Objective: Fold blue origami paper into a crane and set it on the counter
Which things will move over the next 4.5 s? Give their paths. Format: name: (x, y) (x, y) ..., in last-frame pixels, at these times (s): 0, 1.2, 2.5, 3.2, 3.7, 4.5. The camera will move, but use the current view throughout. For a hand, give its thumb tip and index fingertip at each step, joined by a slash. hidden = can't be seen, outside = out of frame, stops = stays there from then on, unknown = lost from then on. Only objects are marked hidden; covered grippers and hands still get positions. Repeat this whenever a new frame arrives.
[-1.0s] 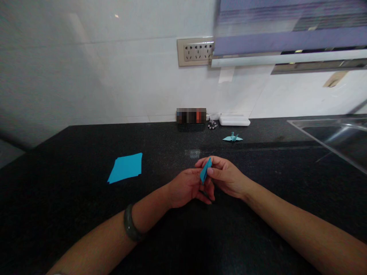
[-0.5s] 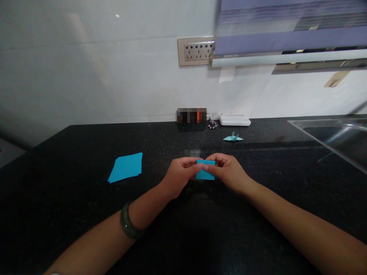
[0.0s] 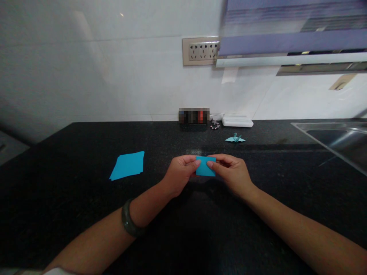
folded blue origami paper: (205, 167) (201, 171) (200, 172) (201, 173) (203, 179) (202, 167)
left hand: (202, 161)/(206, 161) (200, 159)/(205, 161) (201, 159)/(203, 164) (197, 156)/(201, 166) (206, 164)/(202, 171) (198, 154)/(204, 163)
right hand: (209, 164)/(208, 159) (212, 174)/(201, 169) (205, 170)/(210, 173) (206, 171)/(211, 174) (204, 171)/(207, 177) (207, 165)/(208, 169)

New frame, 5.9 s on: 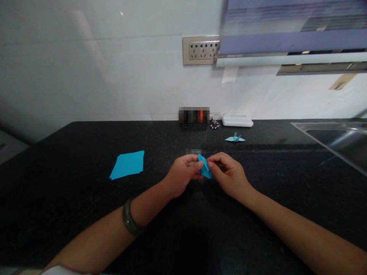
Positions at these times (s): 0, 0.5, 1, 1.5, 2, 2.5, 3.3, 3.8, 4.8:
left hand: (204, 162)/(205, 161) (204, 159)/(204, 155) (200, 156)/(205, 157) (203, 160)/(206, 159) (206, 161)/(208, 160) (206, 161)/(209, 166) (202, 156)/(207, 165) (203, 157)/(207, 165) (206, 162)/(204, 161)
right hand: (210, 165)/(208, 165) (209, 168)/(205, 167) (209, 166)/(207, 169) (207, 168)/(207, 172) (206, 163)/(208, 168) (207, 163)/(208, 169) (207, 164)/(208, 168) (206, 166)/(207, 170) (210, 160)/(212, 164)

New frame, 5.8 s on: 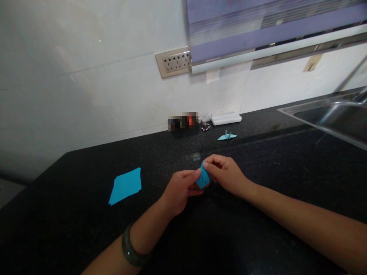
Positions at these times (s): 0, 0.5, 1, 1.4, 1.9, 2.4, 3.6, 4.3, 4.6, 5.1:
folded blue origami paper: (203, 177) (202, 172) (196, 164) (198, 165) (199, 165) (199, 165) (199, 178) (197, 178) (200, 173) (200, 173)
left hand: (201, 170)/(206, 176) (201, 172)/(202, 171) (197, 169)/(193, 166) (195, 167)/(201, 170) (196, 167)/(204, 170) (204, 174)/(205, 181) (197, 174)/(195, 178) (196, 168)/(197, 174) (199, 168)/(200, 175) (199, 171)/(200, 175)
right hand: (205, 165)/(204, 169) (208, 166)/(205, 167) (204, 171)/(203, 169) (204, 170)/(203, 169) (205, 167)/(205, 170) (206, 168)/(205, 171) (200, 182)/(202, 185) (197, 183)/(201, 188) (199, 178)/(202, 183) (200, 177)/(204, 182)

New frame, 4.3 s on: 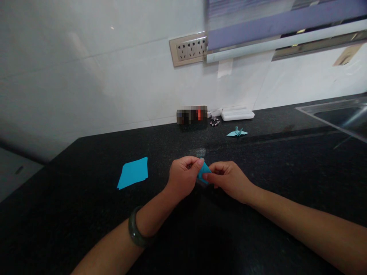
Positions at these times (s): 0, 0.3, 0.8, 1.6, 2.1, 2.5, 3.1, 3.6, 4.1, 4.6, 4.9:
folded blue origami paper: (204, 171) (207, 166) (207, 166) (210, 169) (209, 169) (210, 168) (214, 176) (212, 172) (199, 165) (204, 176) (203, 181)
left hand: (204, 160)/(204, 167) (207, 161)/(206, 168) (207, 164)/(207, 168) (208, 164)/(207, 173) (207, 168)/(207, 176) (211, 167)/(211, 173) (215, 176)/(214, 181) (213, 172)/(212, 176) (201, 161)/(202, 164) (206, 173)/(202, 171) (203, 177)/(199, 176)
right hand: (204, 176)/(208, 181) (206, 171)/(208, 176) (207, 170)/(210, 176) (210, 161)/(215, 169) (209, 163)/(214, 171) (210, 161)/(214, 168) (210, 160)/(214, 173) (209, 165)/(213, 173) (206, 176)/(200, 169) (205, 171)/(208, 172) (203, 178)/(206, 177)

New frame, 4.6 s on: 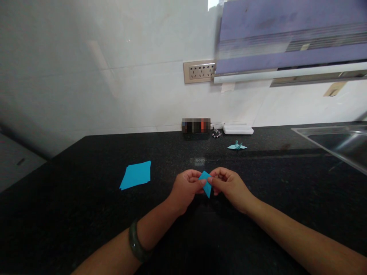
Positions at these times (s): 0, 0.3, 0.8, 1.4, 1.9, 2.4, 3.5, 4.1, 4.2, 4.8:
folded blue origami paper: (206, 183) (205, 187) (204, 191) (204, 196) (204, 197) (205, 197) (205, 194) stops
left hand: (208, 180)/(204, 178) (205, 184)/(201, 183) (204, 188)/(201, 184) (206, 191)/(203, 187) (205, 192)/(202, 187) (205, 191)/(202, 188) (206, 190)/(206, 190) (206, 190)/(205, 192) (206, 189)/(206, 193) (204, 188)/(206, 195)
right hand: (208, 179)/(210, 180) (205, 185)/(208, 184) (206, 188)/(207, 187) (205, 191)/(206, 189) (206, 190)/(207, 190) (207, 190)/(206, 189) (208, 189)/(208, 194) (208, 190)/(209, 196) (208, 191)/(209, 197) (206, 191)/(208, 197)

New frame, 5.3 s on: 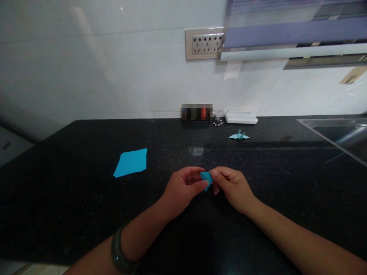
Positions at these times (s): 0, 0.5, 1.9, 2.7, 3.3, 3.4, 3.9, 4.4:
folded blue origami paper: (207, 180) (206, 179) (204, 170) (201, 145) (202, 148) stops
left hand: (210, 184)/(207, 174) (206, 179)/(204, 163) (203, 167)/(201, 164) (201, 142)/(199, 139) (201, 144)/(199, 142) (200, 143)/(199, 141) (201, 142)/(200, 143) (202, 143)/(200, 144)
right hand: (211, 172)/(209, 181) (211, 182)/(205, 177) (207, 168)/(207, 166) (203, 143)/(204, 141) (204, 144)/(204, 142) (205, 144)/(204, 143) (205, 142)/(202, 141) (204, 143)/(202, 145)

